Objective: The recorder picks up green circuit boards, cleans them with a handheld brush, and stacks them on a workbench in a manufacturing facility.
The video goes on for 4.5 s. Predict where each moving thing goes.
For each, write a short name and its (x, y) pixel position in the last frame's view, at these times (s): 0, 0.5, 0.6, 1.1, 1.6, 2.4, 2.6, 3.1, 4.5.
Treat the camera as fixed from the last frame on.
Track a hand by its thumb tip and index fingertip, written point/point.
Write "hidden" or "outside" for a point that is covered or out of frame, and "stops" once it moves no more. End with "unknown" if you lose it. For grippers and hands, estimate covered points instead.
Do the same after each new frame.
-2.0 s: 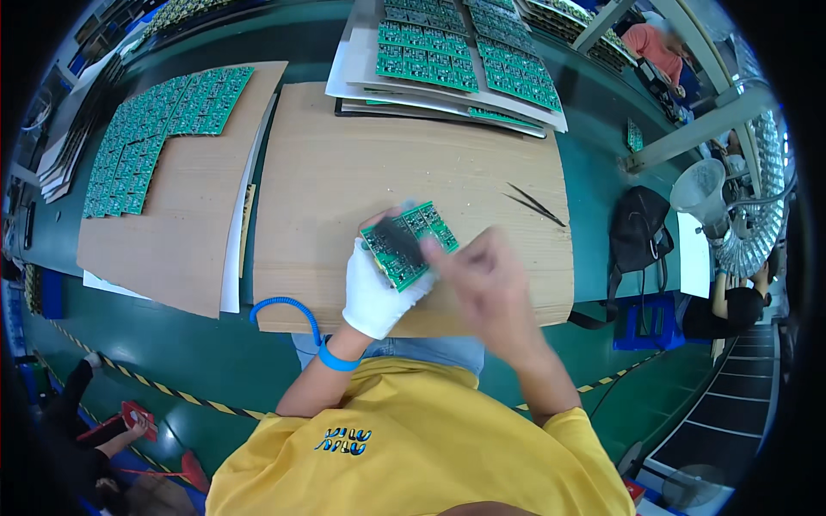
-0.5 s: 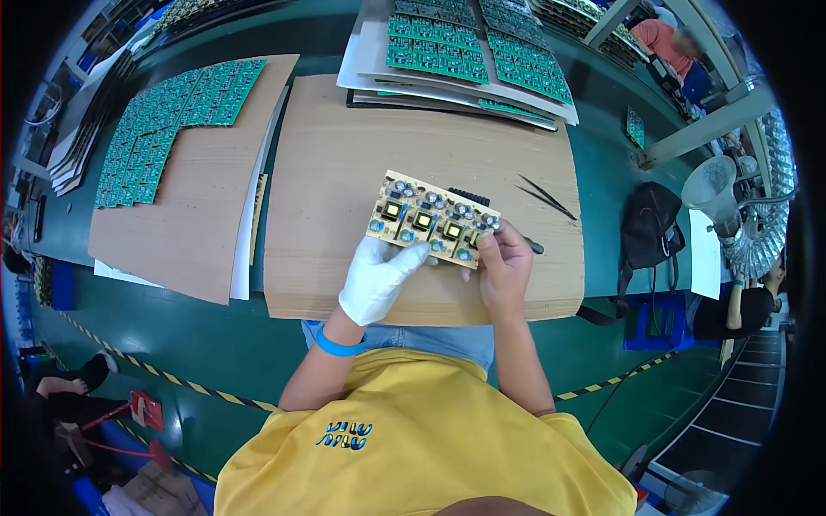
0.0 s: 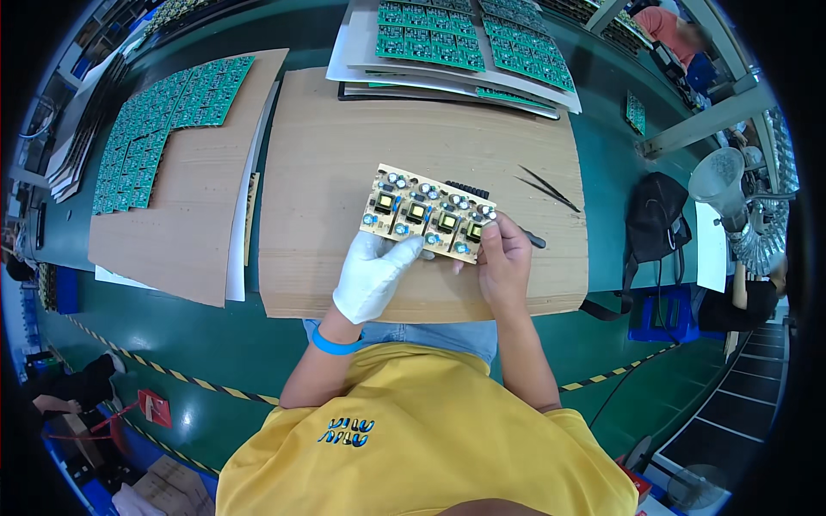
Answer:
green circuit board: (427, 214) (425, 231) (415, 236) (383, 256) (184, 177) (165, 165) (173, 167) stops
green circuit board: (635, 112) (635, 112) (635, 112) (635, 112) (635, 112) (635, 112) (635, 112) (602, 90) (388, 219)
left hand: (417, 237)/(414, 206) (427, 262)/(409, 200) (431, 275)/(406, 195) (378, 300)/(343, 229) (190, 200)/(164, 199) (172, 189)/(153, 192) (185, 205)/(160, 199) (380, 251)/(369, 222) (420, 258)/(384, 180)
right hand: (484, 222)/(466, 210) (466, 247)/(466, 223) (455, 253)/(451, 240) (446, 260)/(444, 227) (436, 259)/(429, 230) (491, 453)/(470, 463) (583, 510)/(583, 477) (589, 83)/(613, 83) (517, 213)/(525, 193)

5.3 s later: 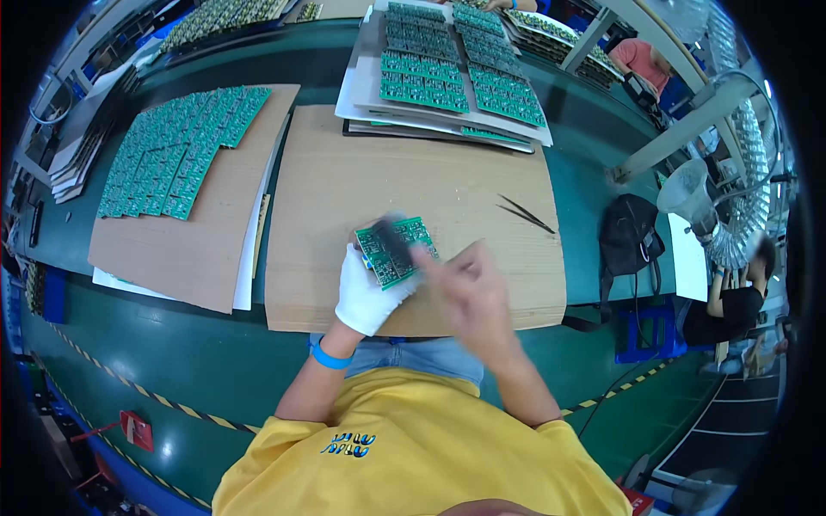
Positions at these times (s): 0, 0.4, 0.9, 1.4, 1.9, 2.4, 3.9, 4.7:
black handheld brush: (423, 262) (458, 246) (453, 248) (464, 239) (495, 218) stops
green circuit board: (396, 250) (400, 243) (400, 248) (399, 245) (390, 242) (390, 250) (416, 240) (413, 241)
left hand: (427, 270)/(390, 214) (430, 274)/(389, 220) (431, 274)/(390, 220) (431, 271)/(391, 216) (416, 277)/(382, 209) (411, 288)/(379, 215) (410, 274)/(397, 215) (407, 276)/(372, 206)
right hand: (442, 277)/(413, 248) (467, 273)/(442, 245) (460, 282)/(426, 250) (474, 261)/(449, 232) (502, 243)/(495, 221) (420, 284)/(455, 208) (455, 252)/(460, 234) (432, 272)/(453, 223)

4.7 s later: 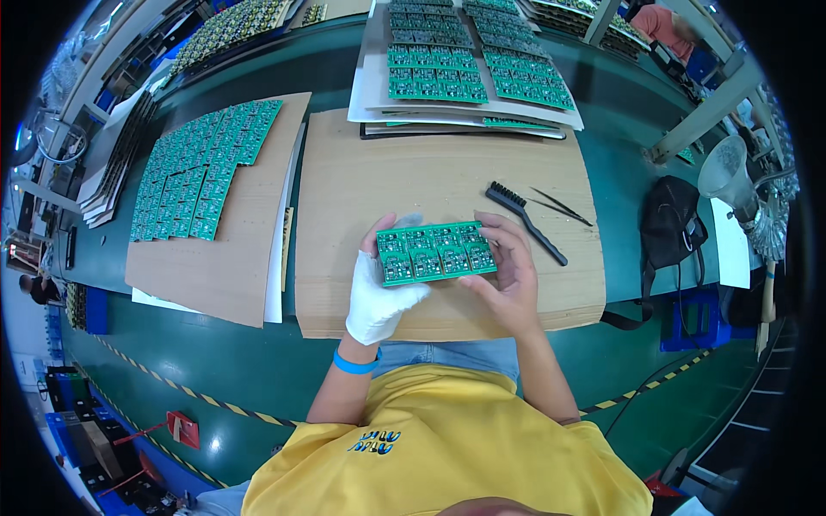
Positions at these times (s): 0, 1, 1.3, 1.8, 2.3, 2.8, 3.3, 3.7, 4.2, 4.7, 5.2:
green circuit board: (436, 253) (456, 233) (460, 236) (453, 238) (473, 246) (435, 83) stops
green circuit board: hidden (690, 145) (690, 145) (690, 145) (690, 145) (690, 145) (690, 145) (690, 145) (648, 132) (633, 140) (408, 256)
green circuit board: (438, 92) (444, 87) (445, 83) (432, 57) (432, 67) stops
left hand: (432, 288)/(393, 217) (450, 98)/(450, 46) (449, 99)/(445, 58) (440, 64)/(432, 36) (434, 256)/(466, 199) (413, 103)/(418, 71) (431, 105)/(433, 70) (404, 301)/(400, 262) (397, 301)/(398, 278) (418, 297)/(415, 264) (435, 275)/(397, 213)
right hand: (460, 281)/(479, 229) (456, 272)/(501, 211) (459, 276)/(498, 217) (452, 278)/(492, 218) (461, 271)/(508, 217) (477, 253)/(493, 224) (477, 251)/(484, 234) (596, 210)/(605, 192) (622, 125)/(628, 130) (669, 158)/(654, 147) (516, 247)/(526, 219)

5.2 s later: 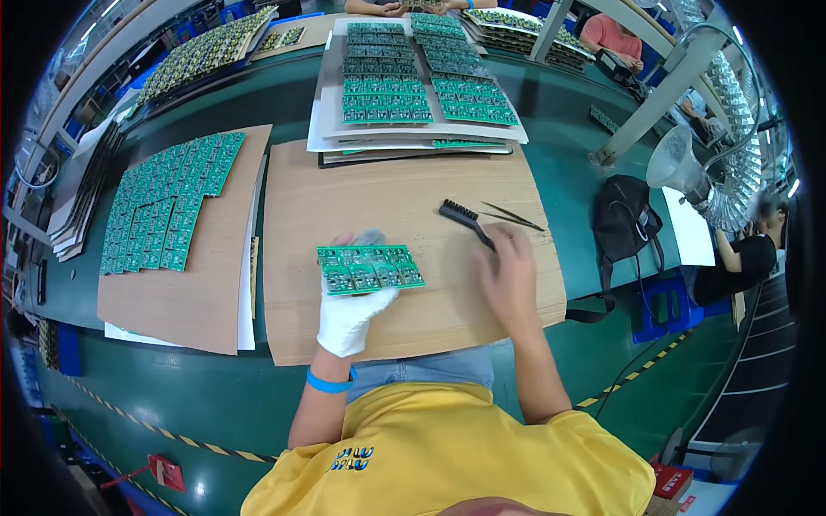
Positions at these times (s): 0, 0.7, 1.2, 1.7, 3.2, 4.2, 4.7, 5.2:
black handheld brush: (480, 232) (407, 287) (405, 301) (420, 288) (460, 239) stops
green circuit board: (370, 268) (370, 275) (367, 271) (367, 268) (383, 247) (362, 278) (434, 242) (444, 243)
left hand: (397, 291)/(357, 236) (415, 299)/(368, 251) (413, 299)/(368, 250) (416, 302)/(369, 251) (376, 285)/(365, 239) (359, 275)/(361, 244) (418, 218)/(406, 187) (398, 122)/(398, 90)
right hand: (472, 259)/(479, 231) (433, 286)/(408, 265) (440, 298)/(415, 276) (442, 319)/(406, 297) (429, 273)/(427, 251) (406, 309)/(397, 259) (430, 291)/(436, 237) (444, 269)/(432, 234)

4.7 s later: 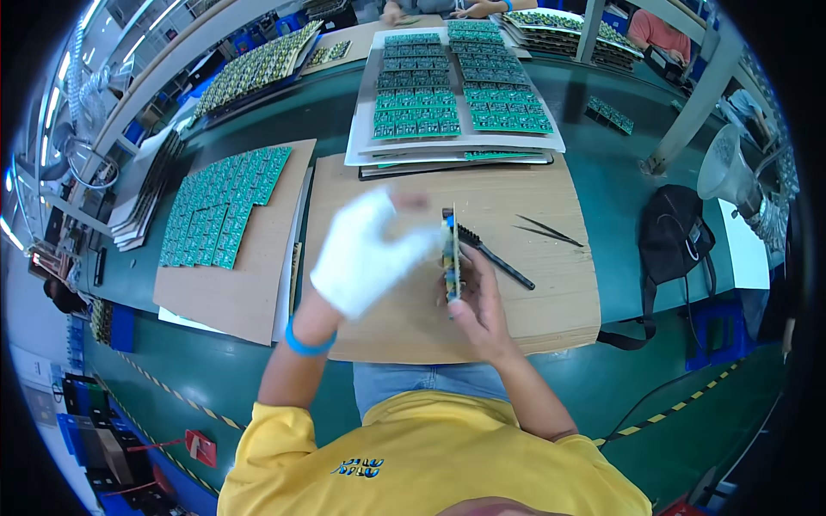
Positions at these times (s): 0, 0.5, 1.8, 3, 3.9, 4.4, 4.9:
green circuit board: (417, 128) (426, 120) (412, 108) stops
green circuit board: (450, 255) (459, 258) (420, 134) stops
green circuit board: (609, 115) (609, 115) (609, 115) (609, 115) (566, 115) (463, 173) (373, 281)
green circuit board: (512, 124) (512, 124) (512, 124) (502, 103) stops
left hand: (433, 232)/(423, 201) (431, 134)/(431, 101) (371, 133)/(375, 123) (378, 135)/(378, 123) (374, 136)/(370, 123) (378, 169)/(364, 126) (399, 295)/(373, 250)
right hand: (449, 303)/(462, 250) (466, 283)/(461, 247) (446, 156)/(432, 122) (496, 114)/(498, 89) (571, 111)/(580, 102) (484, 230)/(493, 172) (412, 200)/(411, 157)

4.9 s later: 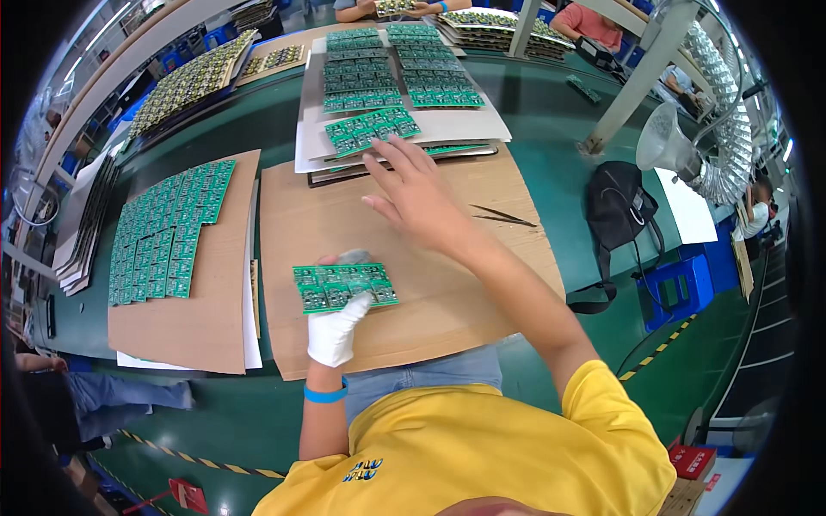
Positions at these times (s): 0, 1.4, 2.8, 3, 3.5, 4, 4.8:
black handheld brush: hidden (381, 297) (445, 250) stops
green circuit board: (345, 286) (356, 293) (355, 293) (371, 268) (362, 282) (456, 156) (464, 132)
left hand: (370, 297)/(336, 256) (391, 310)/(345, 264) (370, 327)/(340, 261) (367, 311)/(343, 256) (362, 312)/(337, 257) (365, 303)/(351, 266) (363, 317)/(355, 298)
right hand: (371, 201)/(368, 158) (415, 306)/(375, 279) (398, 296)/(384, 258) (408, 275)/(401, 261) (407, 280)/(386, 266) (496, 163)/(480, 142) (518, 125)/(520, 109)

